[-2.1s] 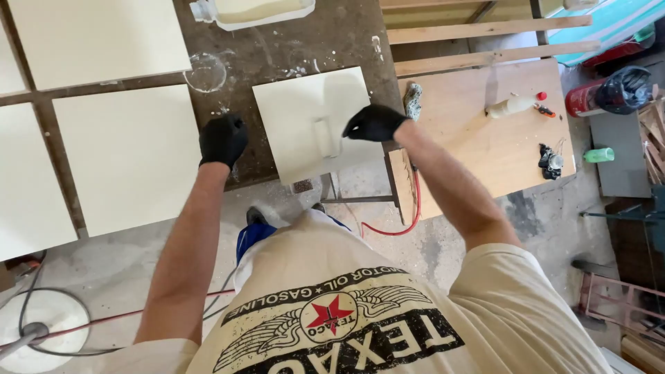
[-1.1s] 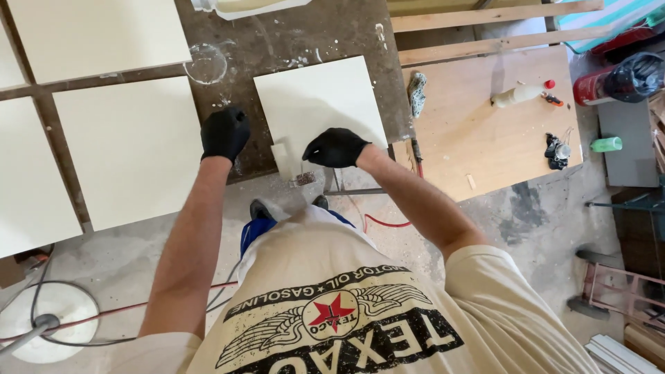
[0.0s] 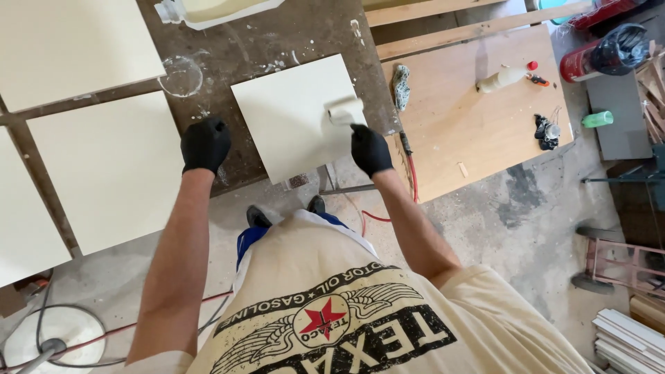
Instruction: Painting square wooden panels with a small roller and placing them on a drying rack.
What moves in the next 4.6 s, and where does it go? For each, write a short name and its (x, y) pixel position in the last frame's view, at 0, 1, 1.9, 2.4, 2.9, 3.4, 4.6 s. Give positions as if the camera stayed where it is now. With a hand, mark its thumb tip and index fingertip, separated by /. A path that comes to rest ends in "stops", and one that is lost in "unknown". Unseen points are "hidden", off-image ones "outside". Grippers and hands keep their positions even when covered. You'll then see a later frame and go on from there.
small paint roller: (346, 109) (374, 61) (417, 130) (394, 122) (411, 141) (424, 164) (449, 164)
left hand: (221, 126)/(224, 134) (245, 132)/(237, 127) (283, 165)/(282, 165) (263, 171)/(268, 178) (295, 170)/(298, 173) (340, 177)/(335, 178) (423, 181)/(433, 175)
right hand: (356, 135)/(349, 129) (373, 100)/(367, 90) (394, 160)/(397, 157) (396, 162)/(378, 156) (407, 188)/(386, 181) (415, 208)/(404, 201) (442, 200)/(458, 190)

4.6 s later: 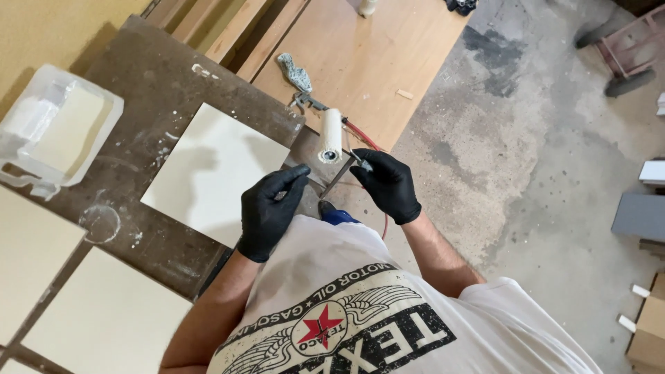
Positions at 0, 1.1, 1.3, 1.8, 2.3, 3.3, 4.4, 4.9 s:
small paint roller: (330, 135) (274, 161) (296, 150) (263, 152) (276, 149) (273, 142) (281, 156) (285, 155)
left hand: (304, 176)/(306, 166) (231, 227)/(231, 223) (244, 219)/(243, 216) (254, 219)/(253, 218) (252, 222)/(251, 221) (257, 205)/(255, 203) (281, 186)/(279, 184) (286, 192)/(287, 193)
right hand: (350, 168)/(354, 151) (313, 163)/(302, 157) (333, 158)/(326, 150) (302, 160)/(293, 153) (312, 160)/(306, 151) (309, 155)/(301, 145) (321, 172)/(317, 159) (325, 168)/(322, 155)

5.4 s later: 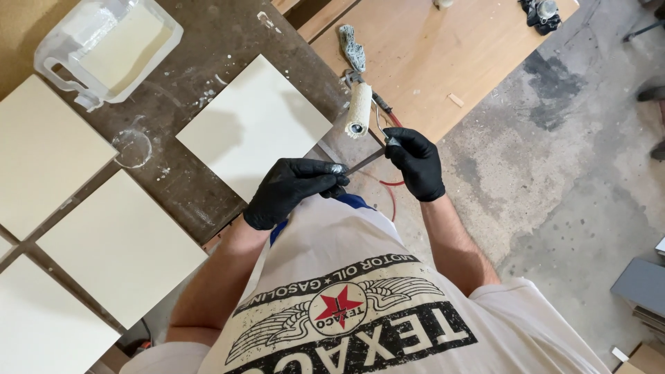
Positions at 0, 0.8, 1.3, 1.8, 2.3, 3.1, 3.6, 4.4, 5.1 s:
small paint roller: (359, 110) (325, 128) (306, 127) (309, 127) (309, 131) (251, 80) (260, 91) (276, 80) (308, 111)
left hand: (338, 178)/(344, 170) (231, 198)/(234, 209) (201, 177)/(222, 188) (208, 183)/(208, 182) (203, 186)/(207, 186) (200, 189)/(204, 187) (204, 179)/(206, 179) (210, 190)/(212, 186) (206, 180)/(214, 186)
right hand: (388, 147)/(389, 131) (357, 154)/(353, 137) (329, 154)/(319, 140) (331, 157)/(320, 141) (335, 160)/(325, 148) (283, 106)/(273, 97) (282, 122)/(273, 106) (300, 107)/(291, 94) (332, 141)/(324, 128)

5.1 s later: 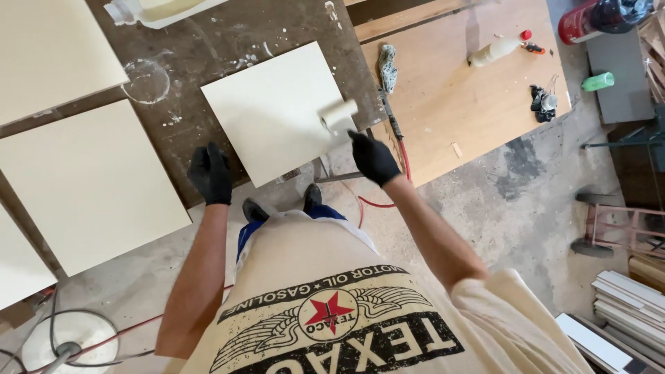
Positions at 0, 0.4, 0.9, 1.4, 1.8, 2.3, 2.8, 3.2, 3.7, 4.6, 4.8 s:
small paint roller: (339, 113) (389, 120) (372, 52) (410, 90) (368, 114) outside outside outside outside outside outside
white square wooden panel: (277, 112) (277, 112) (278, 114) (285, 128) (231, 200) outside outside outside outside outside outside
left hand: (213, 143)/(218, 152) (211, 141)/(207, 144) (213, 131)/(211, 131) (204, 151)/(209, 148) (157, 310)/(154, 292) outside outside outside outside outside outside
right hand: (352, 150)/(348, 135) (369, 157)/(373, 150) (360, 88)/(351, 82) (377, 129)/(370, 107) (328, 167)/(317, 146) outside outside outside outside outside outside

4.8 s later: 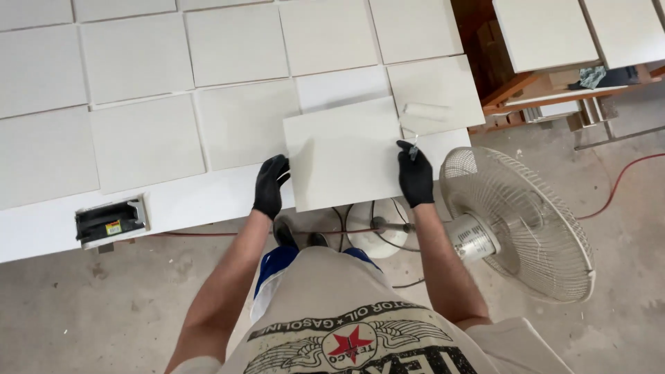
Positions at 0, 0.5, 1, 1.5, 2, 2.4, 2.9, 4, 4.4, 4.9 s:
small paint roller: (427, 112) (439, 57) (439, 54) (437, 62) (424, 69) (417, 69) (416, 67) (371, 4) (371, 2) outside
white square wooden panel: (344, 154) (362, 112) (359, 109) (355, 111) (347, 113) stops
white square wooden panel: (328, 34) (328, 34) (328, 34) (328, 34) (328, 34) (328, 34) (328, 34) (321, 49) (321, 49) (325, 39)
left hand: (279, 159)/(281, 155) (308, 103)/(307, 111) (314, 106)/(310, 117) (325, 158)/(315, 151) (322, 157)/(313, 151) (321, 158)/(314, 150) (323, 156)/(317, 149) (290, 51)/(283, 51) (294, 55)/(287, 55) (294, 46)/(286, 49)
right hand: (401, 149)/(399, 138) (410, 96)/(410, 91) (412, 90)/(410, 88) (408, 92)/(404, 90) (398, 98)/(395, 96) (395, 96)/(392, 95) (394, 101)/(389, 95) (365, 34)/(368, 30) (364, 33)/(367, 31) (369, 15)/(370, 23)

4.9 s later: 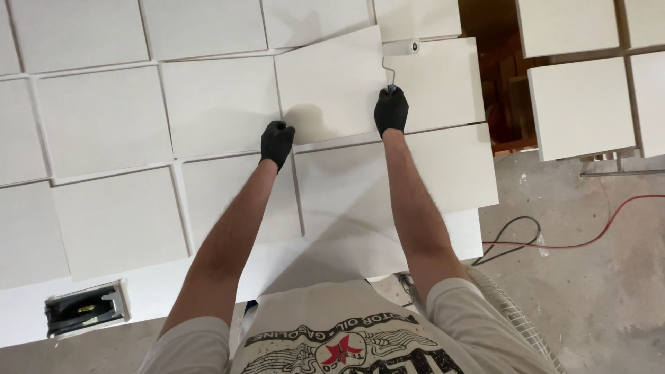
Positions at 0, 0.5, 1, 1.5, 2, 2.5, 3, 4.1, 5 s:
small paint roller: (400, 48) (506, 165) outside outside outside outside outside outside outside
white square wooden panel: (330, 87) (353, 139) outside outside outside outside outside outside outside
left hand: (294, 129)/(285, 124) (280, 185)/(281, 171) outside outside outside outside outside outside outside
right hand: (384, 88)/(384, 93) (435, 186)/(450, 179) outside outside outside outside outside outside outside

